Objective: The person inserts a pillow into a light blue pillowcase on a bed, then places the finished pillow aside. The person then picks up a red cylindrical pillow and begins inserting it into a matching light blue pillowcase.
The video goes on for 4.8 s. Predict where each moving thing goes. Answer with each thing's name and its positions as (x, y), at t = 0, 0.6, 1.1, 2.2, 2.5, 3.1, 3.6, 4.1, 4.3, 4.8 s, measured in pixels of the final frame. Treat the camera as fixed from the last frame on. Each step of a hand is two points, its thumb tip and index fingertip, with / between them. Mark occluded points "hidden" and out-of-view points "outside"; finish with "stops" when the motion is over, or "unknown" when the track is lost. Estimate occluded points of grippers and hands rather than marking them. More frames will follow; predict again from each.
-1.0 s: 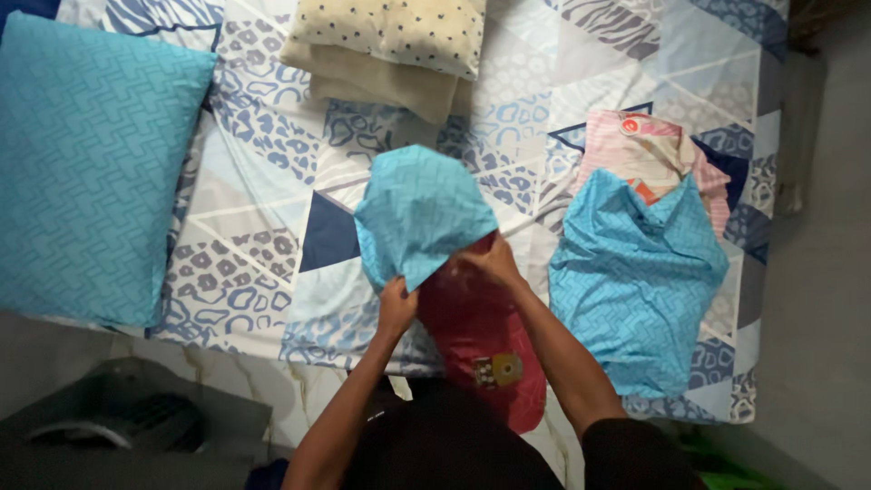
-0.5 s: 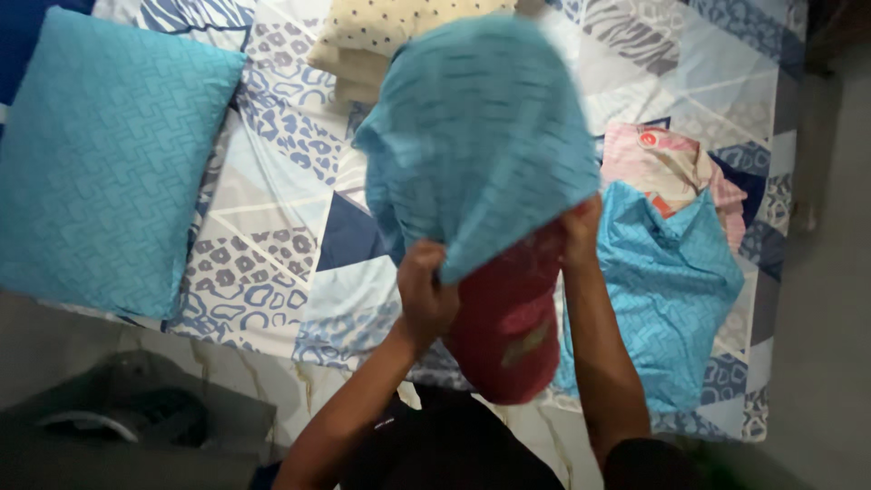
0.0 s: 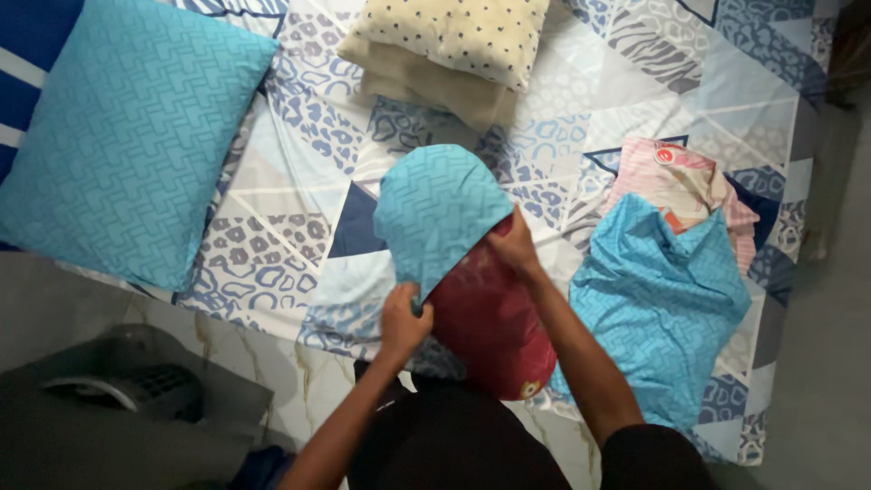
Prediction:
red cylindrical pillow: (479, 286) (442, 316) (487, 341) (470, 350) (469, 325) (471, 315) (471, 316) (442, 317) (432, 321) (499, 320)
light blue pillowcase: (435, 207) (387, 220) (417, 230) (432, 172) (408, 197) (403, 202) (391, 208) (358, 185) (354, 178) (382, 188)
left hand: (426, 301)/(414, 287) (420, 261)/(424, 250) (488, 327)/(485, 326) (356, 96)/(349, 91) (363, 225)/(378, 224) (404, 309)/(405, 284) (442, 334)/(413, 313) (399, 283)/(400, 274) (403, 270)/(399, 249) (475, 302)/(473, 306)
right hand: (480, 230)/(497, 201) (439, 309)/(450, 257) (483, 265)/(497, 235) (539, 279)/(514, 273) (530, 267)/(506, 261) (520, 256)/(505, 245) (468, 241)/(474, 216) (442, 308)/(442, 263) (434, 303)/(432, 284) (471, 284)/(489, 246)

